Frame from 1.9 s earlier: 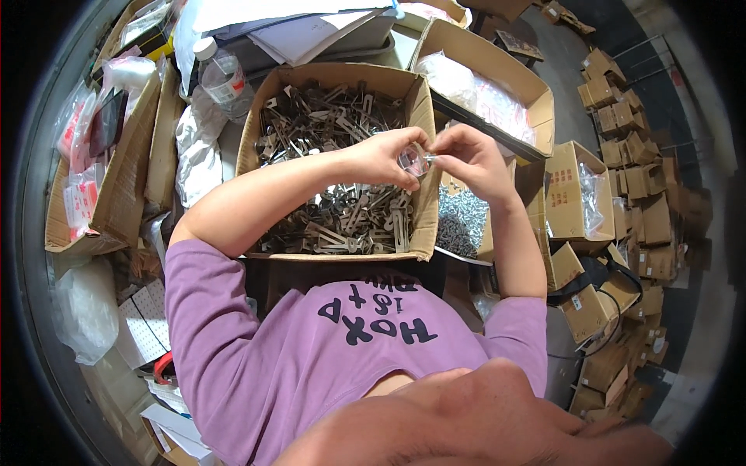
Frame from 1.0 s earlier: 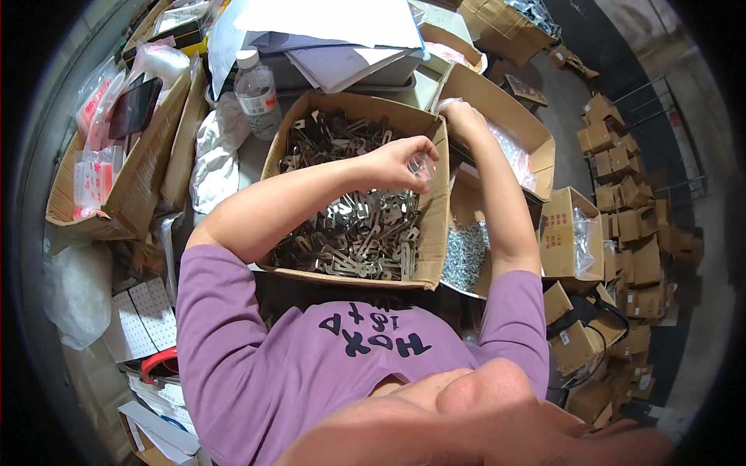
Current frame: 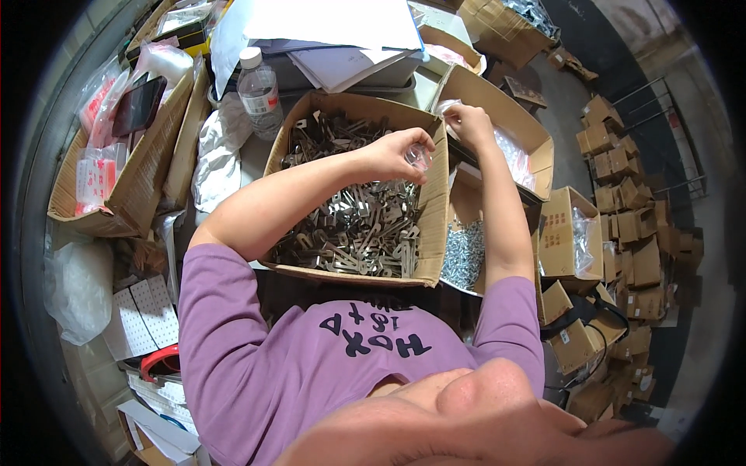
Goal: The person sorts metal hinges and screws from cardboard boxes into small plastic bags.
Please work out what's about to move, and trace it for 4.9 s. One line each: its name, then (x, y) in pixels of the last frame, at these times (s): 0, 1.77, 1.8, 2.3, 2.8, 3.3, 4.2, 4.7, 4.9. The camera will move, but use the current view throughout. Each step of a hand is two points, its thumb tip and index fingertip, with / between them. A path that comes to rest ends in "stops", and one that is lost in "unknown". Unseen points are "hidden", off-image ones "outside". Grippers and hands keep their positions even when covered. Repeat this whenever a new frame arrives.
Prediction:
small clear zip bag: (416, 157) (472, 173) (486, 181) hidden hidden hidden hidden hidden hidden
small clear zip bag: hidden hidden hidden hidden hidden (439, 133) (405, 155) (416, 143) (405, 136)
left hand: (422, 182)/(430, 153) (429, 146)/(428, 146) (428, 146)/(428, 145) (426, 154)/(425, 144) (424, 162)/(424, 149) (427, 148)/(426, 149) (414, 138)/(410, 134) (415, 157)/(426, 130) (404, 145)/(408, 122)
right hand: (447, 123)/(445, 116) (507, 178)/(506, 182) (528, 183)/(527, 185) (533, 167)/(534, 162) (510, 147)/(512, 150) (465, 133)/(466, 132) (447, 155)/(448, 149) (422, 180)/(418, 157) (422, 156)/(413, 141)

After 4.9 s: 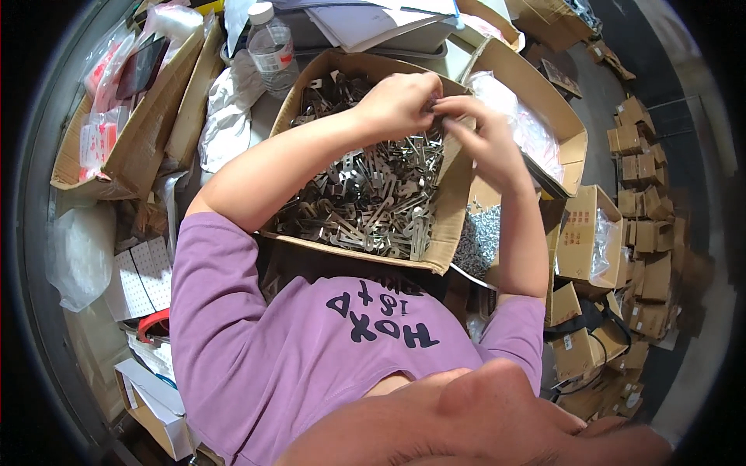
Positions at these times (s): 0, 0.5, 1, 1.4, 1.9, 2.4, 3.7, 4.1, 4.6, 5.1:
small clear zip bag: (431, 106) (418, 82) (420, 84) (422, 96) (422, 129) (429, 133) (434, 136) (437, 148) (420, 97) (424, 103)
left hand: (429, 116)/(436, 91) (423, 101)/(418, 76) (424, 104)/(419, 80) (422, 117)/(424, 92) (445, 143)/(453, 122) (454, 147)/(455, 123) (448, 159)/(454, 136) (448, 171)/(456, 148) (442, 111)/(443, 89) (446, 119)/(447, 95)
right hand: (447, 130)/(439, 113) (435, 121)/(437, 124) (440, 133)/(432, 118) (458, 137)/(452, 123) (458, 125)/(453, 114) (480, 202)/(482, 200) (485, 197)/(486, 191) (473, 122)/(471, 116) (480, 100)/(479, 99) (488, 94)/(485, 88)

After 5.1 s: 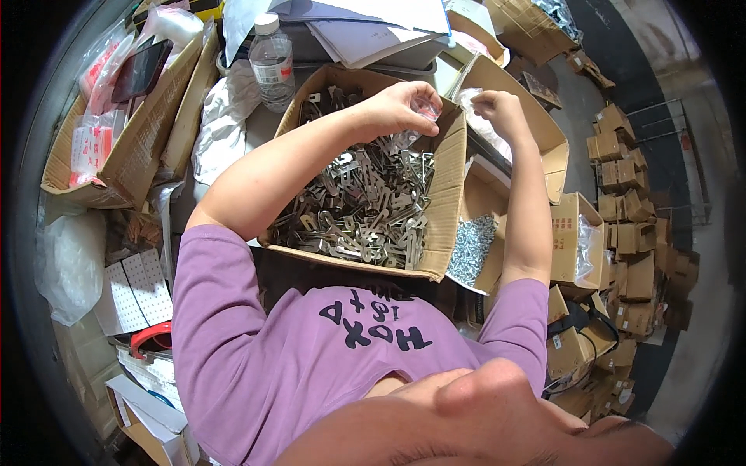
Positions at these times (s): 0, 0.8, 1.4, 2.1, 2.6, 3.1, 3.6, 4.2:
small clear zip bag: (417, 119) (437, 138) (435, 145) hidden hidden hidden hidden hidden
small clear zip bag: hidden hidden hidden hidden hidden (506, 138) (448, 122) (439, 126)
small clear zip bag: hidden hidden hidden hidden hidden hidden (447, 171) (424, 176)
left hand: (438, 134)/(439, 111) (447, 129)/(445, 126) (448, 126)/(446, 132) (445, 140)/(450, 127) (440, 145)/(441, 132) (447, 150)/(455, 125) (443, 116)/(441, 118) (436, 102)/(436, 103)
right hand: (475, 109)/(472, 103) (457, 143)/(461, 134) (468, 153)/(471, 154) (572, 188)/(573, 188) (503, 150)/(494, 136) (513, 137)/(516, 129) (456, 162)/(465, 125) (484, 153)/(485, 139)

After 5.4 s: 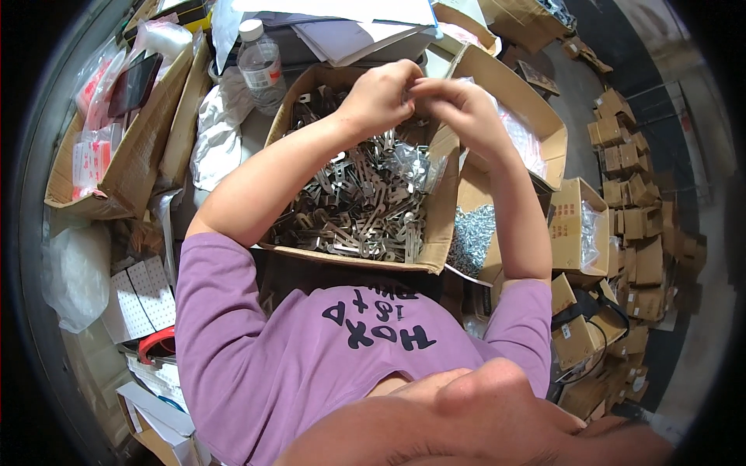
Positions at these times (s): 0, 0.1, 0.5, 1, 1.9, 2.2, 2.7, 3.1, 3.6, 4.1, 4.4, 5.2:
small clear zip bag: (414, 93) (397, 78) (395, 75) (398, 75) (398, 84) (418, 124) (419, 159) (425, 148) (427, 162) (428, 158) (425, 144) (420, 129)
small clear zip bag: (417, 167) (417, 167) (417, 167) (417, 167) (414, 143) hidden hidden hidden (405, 126) (405, 126) hidden hidden
flat slotted metal hinges: hidden hidden hidden hidden (420, 85) (456, 98) (437, 135) (440, 132) hidden hidden hidden hidden
left hand: (411, 101)/(416, 75) (407, 89)/(404, 65) (404, 84)/(395, 63) (410, 89)/(399, 65) (409, 103)/(405, 76) (425, 151)/(433, 127) (442, 166)/(448, 151) (441, 164)/(450, 139) (439, 185)/(450, 158) (440, 182)/(451, 159) (440, 169)/(448, 147) (438, 147)/(442, 126)
right hand: (431, 111)/(416, 100) (433, 103)/(426, 95) (416, 118)/(412, 117) (396, 129)/(412, 129) (418, 109)/(414, 86) (452, 98)/(453, 82) (451, 133)/(450, 122) (466, 211)/(462, 200) (472, 200)/(472, 196) (467, 99)/(462, 92) (447, 95)/(447, 99) (453, 101)/(452, 100)

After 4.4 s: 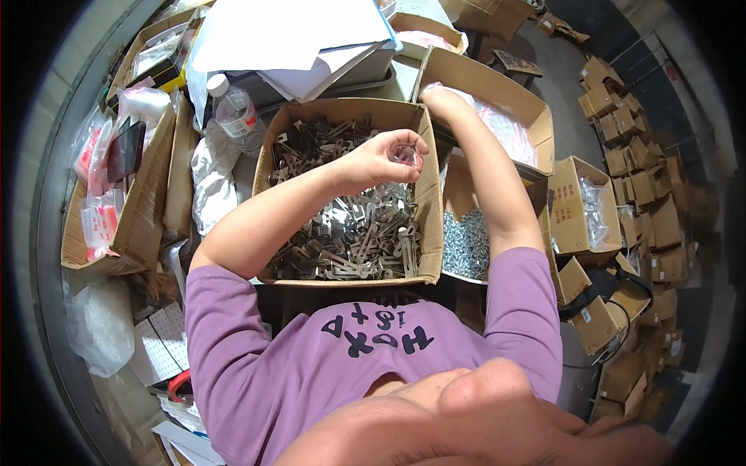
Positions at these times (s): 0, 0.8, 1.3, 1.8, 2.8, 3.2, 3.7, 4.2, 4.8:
small clear zip bag: (403, 157) (396, 143) (400, 147) (410, 147) (415, 159) (613, 173) hidden hidden hidden
small clear zip bag: hidden hidden hidden hidden hidden (403, 150) (400, 136) (416, 154) (407, 135)
left hand: (421, 179)/(427, 156) (416, 158)/(418, 135) (416, 166)/(420, 139) (417, 151)/(423, 130) (407, 142)/(409, 143) (384, 182)/(402, 155) (389, 156)/(391, 142) (421, 150)/(423, 149) (415, 136)/(414, 131)
right hand: (424, 103)/(426, 106) (432, 106)/(431, 106) (423, 122)/(417, 112) (425, 151)/(425, 144) (442, 163)/(444, 161) (625, 186)/(623, 189) (491, 180)/(493, 175) (434, 170)/(435, 155) (446, 145)/(447, 137)

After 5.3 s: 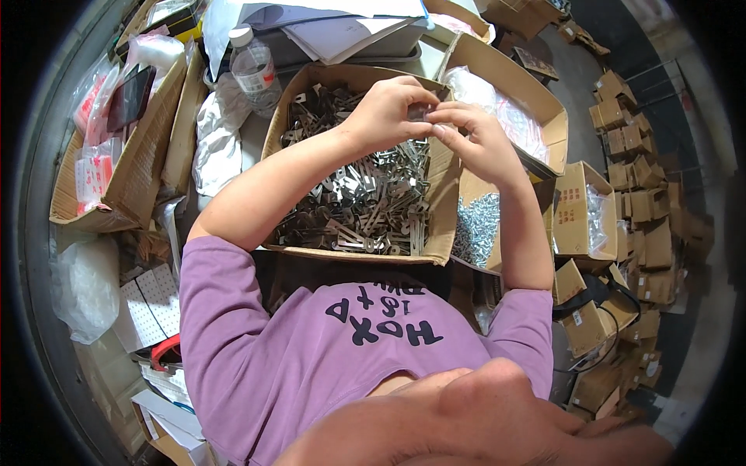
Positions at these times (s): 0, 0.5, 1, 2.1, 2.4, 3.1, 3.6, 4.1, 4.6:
small clear zip bag: (420, 114) (399, 92) (402, 82) (407, 84) (412, 94) (418, 124) (419, 133) (417, 135) (428, 141)
flat slotted metal hinges: hidden hidden hidden (428, 124) (428, 131) (432, 163) (435, 119) (428, 114) (443, 117)
left hand: (429, 126)/(433, 100) (400, 103)/(403, 80) (401, 96)/(410, 64) (411, 105)/(417, 70) (417, 114)/(426, 69) (418, 148)/(444, 91) (417, 157)/(448, 101) (428, 155)/(450, 91) (424, 148)/(456, 82)
right hand: (439, 133)/(432, 125) (434, 121)/(434, 121) (426, 127)/(429, 132) (444, 135)/(439, 133) (439, 141)/(439, 137) (442, 172)/(440, 171) (445, 136)/(445, 130) (436, 158)/(423, 144) (456, 121)/(462, 97)

